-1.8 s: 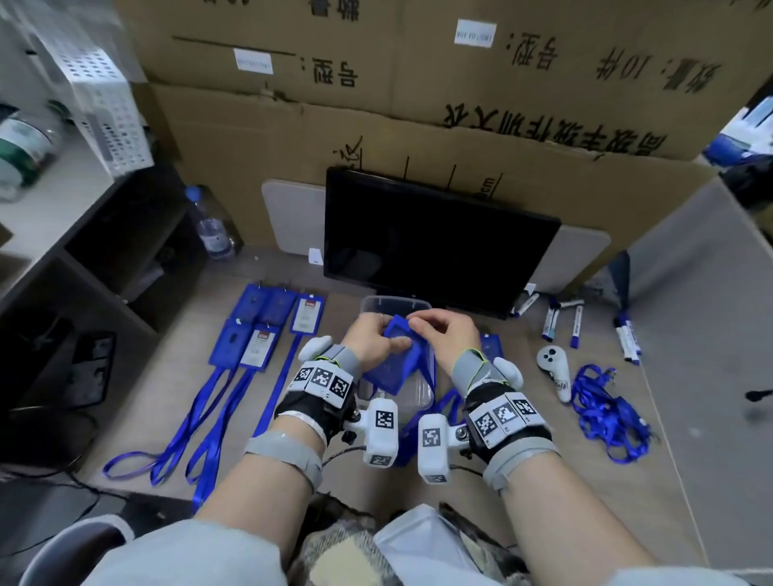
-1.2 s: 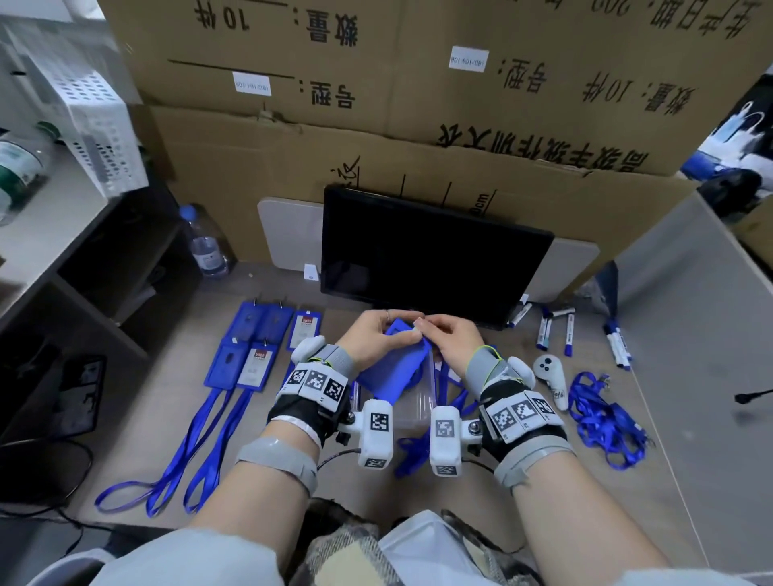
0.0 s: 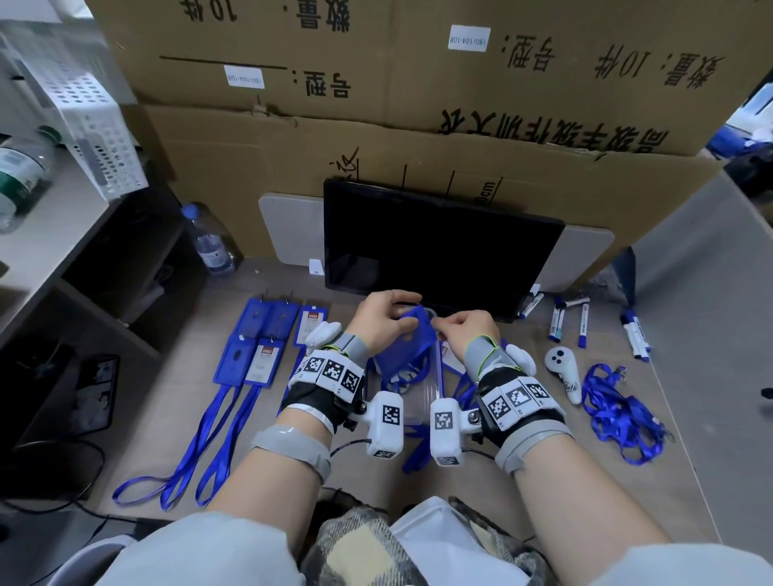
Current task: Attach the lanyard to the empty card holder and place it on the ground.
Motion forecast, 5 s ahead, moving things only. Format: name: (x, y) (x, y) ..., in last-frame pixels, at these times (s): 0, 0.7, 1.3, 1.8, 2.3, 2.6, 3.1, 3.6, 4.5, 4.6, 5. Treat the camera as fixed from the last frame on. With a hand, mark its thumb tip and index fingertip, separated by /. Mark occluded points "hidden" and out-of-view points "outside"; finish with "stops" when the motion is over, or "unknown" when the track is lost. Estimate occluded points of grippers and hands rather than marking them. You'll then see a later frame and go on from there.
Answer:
empty blue card holder: (405, 344) (378, 341) (382, 369) (385, 368) (450, 375) (529, 374) (599, 380) (578, 365) (573, 373) (571, 377) (515, 397)
blue lanyard with plastic clip: (432, 362) (420, 302) (425, 330) (418, 334) (401, 351) stops
blue lanyard with metal hook: (621, 413) (621, 413) (621, 413) (621, 413) (621, 413) (621, 413) (621, 413) (591, 391) (631, 372) (617, 374) (558, 403)
left hand: (415, 324)/(418, 300) (366, 311)/(358, 302) (380, 339)/(376, 330) (387, 339)/(383, 331) (458, 346)/(446, 349) (534, 352)/(530, 361) (598, 358)/(596, 365) (573, 346)/(571, 352) (575, 349)/(589, 334) (577, 349)/(595, 342) (542, 361)/(535, 368)
right hand: (432, 317)/(439, 331) (456, 311)/(451, 322) (438, 305)/(437, 300) (421, 317)/(426, 300) (473, 363)/(472, 357) (558, 367)/(556, 369) (621, 376)/(621, 370) (602, 365)/(611, 374) (615, 329)/(620, 319) (605, 333)/(606, 320) (549, 349)/(546, 339)

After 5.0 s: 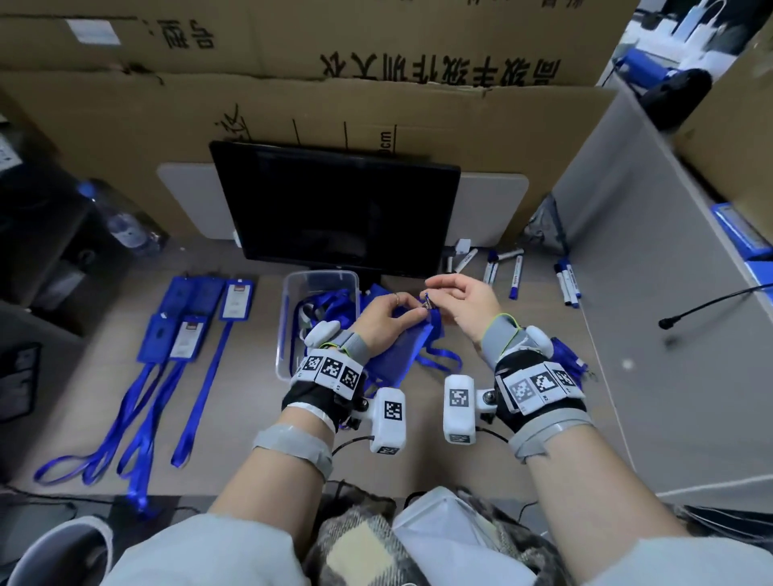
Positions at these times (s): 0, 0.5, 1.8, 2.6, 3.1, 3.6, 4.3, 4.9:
empty blue card holder: (400, 347) (360, 365) (307, 373) (188, 380) (136, 396) (160, 355) (172, 385) (219, 347)
blue lanyard with metal hook: (437, 348) (408, 362) (358, 387) (231, 390) (175, 418) (159, 419) (153, 467) (189, 426)
left hand: (423, 309)/(421, 317) (372, 323)/(372, 328) (310, 354)/(317, 342) (174, 359)/(184, 344) (123, 374)/(118, 378) (127, 361)/(127, 377) (134, 419)/(141, 457) (166, 397)/(168, 403)
right hand: (429, 296)/(427, 287) (380, 327)/(380, 320) (318, 329)/(332, 343) (178, 327)/(190, 349) (117, 356)/(138, 354) (161, 314)/(171, 317) (165, 371)/(171, 373) (212, 333)/(221, 331)

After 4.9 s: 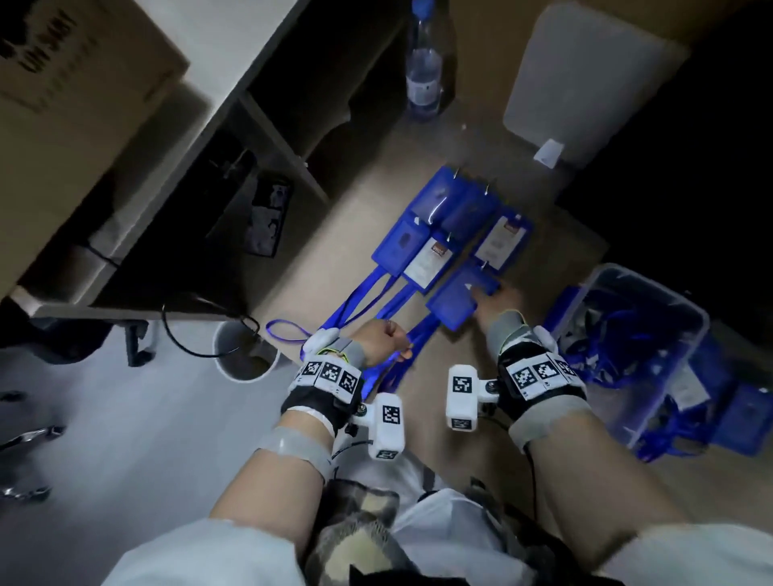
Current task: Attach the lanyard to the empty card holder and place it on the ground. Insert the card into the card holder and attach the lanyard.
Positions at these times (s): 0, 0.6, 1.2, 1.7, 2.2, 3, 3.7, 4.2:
empty blue card holder: (744, 418) (744, 418) (744, 418) (744, 418) (744, 418) (750, 409) (717, 468) (637, 481)
blue lanyard with plastic clip: hidden hidden hidden (632, 422) (632, 422) (632, 422) (648, 460) (649, 467)
left hand: (403, 342)/(404, 352) (418, 320)/(413, 336) (495, 347)/(496, 350) (647, 428)/(654, 432) (736, 423)/(738, 424) (711, 405)/(727, 410) outside (692, 495)/(696, 467)
right hand: (470, 287)/(475, 283) (478, 282)/(483, 279) (539, 350)/(539, 334) (701, 481)/(703, 465) outside (723, 439)/(723, 421) outside (701, 490)/(715, 492)

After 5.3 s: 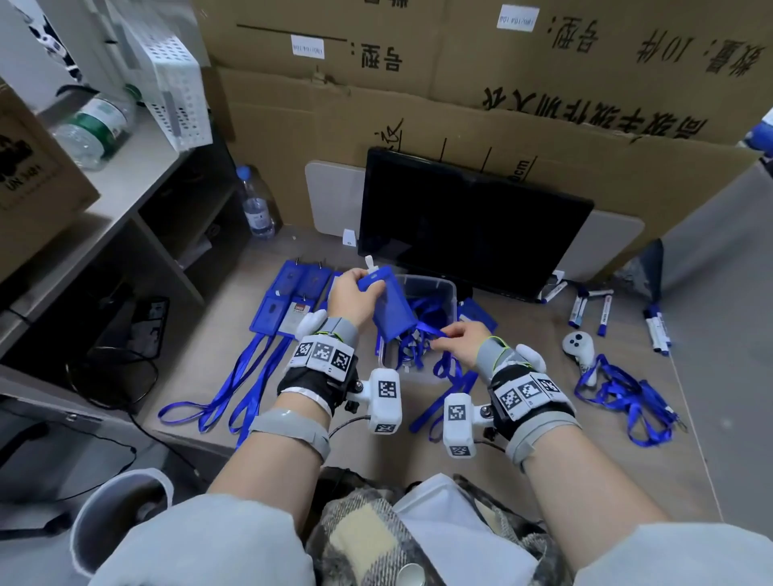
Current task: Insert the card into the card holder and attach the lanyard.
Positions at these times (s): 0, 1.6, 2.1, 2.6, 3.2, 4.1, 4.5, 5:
empty blue card holder: (391, 304) (506, 355) (581, 368) (571, 354) (568, 361) (459, 374) (455, 372) (495, 364)
blue lanyard with metal hook: (628, 399) (628, 399) (628, 399) (621, 379) (664, 360) (541, 403) (530, 411) (567, 406)
left hand: (380, 283)/(375, 285) (529, 333)/(520, 333) (614, 349)/(611, 347) (597, 332)/(593, 331) (606, 338)/(589, 327) (491, 341)/(488, 343) (490, 340)/(479, 335) (536, 329)/(530, 330)
right hand: (431, 346)/(436, 341) (560, 362)/(553, 355) (662, 386)/(683, 382) (647, 372)/(644, 380) (659, 337)/(646, 321) (495, 355)/(501, 340) (494, 347)/(492, 342) (535, 341)/(539, 338)

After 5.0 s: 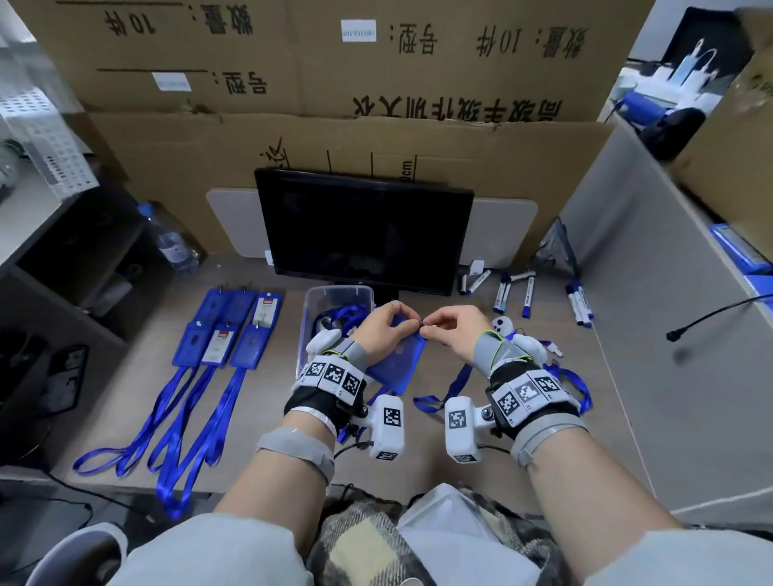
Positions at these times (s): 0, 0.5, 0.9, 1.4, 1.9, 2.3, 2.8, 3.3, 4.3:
empty blue card holder: (399, 359) (429, 321) (392, 325) (356, 332) (370, 330) (384, 326) (373, 330) (341, 342) (244, 391)
blue lanyard with metal hook: (449, 389) (503, 356) (418, 339) (391, 358) (399, 358) (407, 351) (399, 363) (310, 368) (278, 414)
left hand: (417, 319)/(414, 321) (437, 301)/(434, 284) (411, 295)/(417, 304) (376, 305)/(376, 312) (386, 303)/(385, 312) (392, 308)/(391, 297) (377, 318)/(383, 309) (344, 314)/(348, 316) (238, 361)/(236, 362)
right hand: (418, 331)/(423, 327) (455, 298)/(452, 297) (417, 297)/(424, 298) (381, 308)/(383, 306) (392, 311)/(391, 309) (412, 308)/(409, 307) (400, 320)/(398, 320) (370, 304)/(364, 313) (240, 353)/(245, 355)

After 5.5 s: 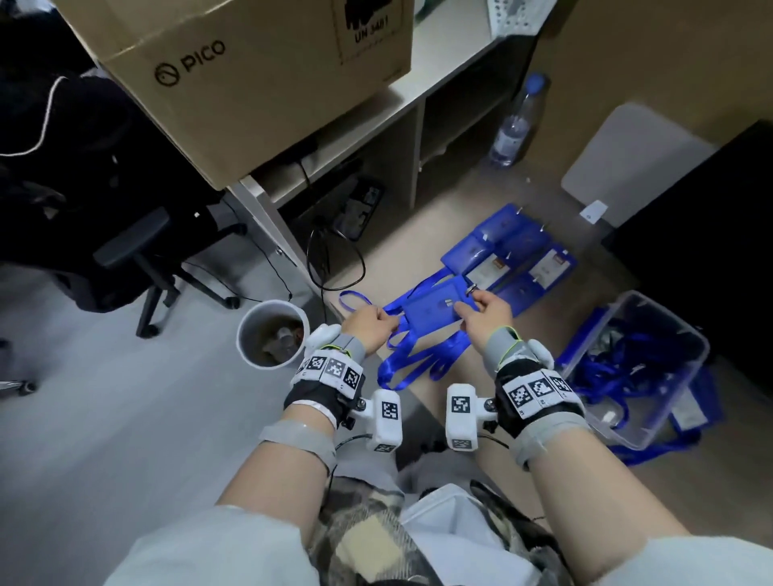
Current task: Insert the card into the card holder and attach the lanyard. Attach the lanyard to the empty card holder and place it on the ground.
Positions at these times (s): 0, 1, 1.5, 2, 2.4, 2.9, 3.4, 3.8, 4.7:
empty blue card holder: (436, 306) (429, 285) stops
blue lanyard with metal hook: (396, 350) (394, 312) (398, 306) (378, 315) stops
blue holder with card and lanyard: (693, 405) (693, 405) (693, 405) (693, 405) (693, 405) (693, 405) (683, 391) (735, 406) outside
left hand: (397, 318)/(390, 333) (384, 295)/(383, 301) (406, 293)/(401, 290) (494, 318)/(492, 314) (599, 360)/(596, 358) (687, 390)/(676, 379) (711, 375)/(676, 359) (771, 390)/(706, 356) outside
right hand: (457, 305)/(468, 295) (445, 276)/(450, 276) (458, 274)/(458, 270) (528, 312)/(531, 307) (634, 397)/(637, 390) (690, 430)/(681, 426) (670, 425)/(661, 409) (744, 433)/(766, 433) outside

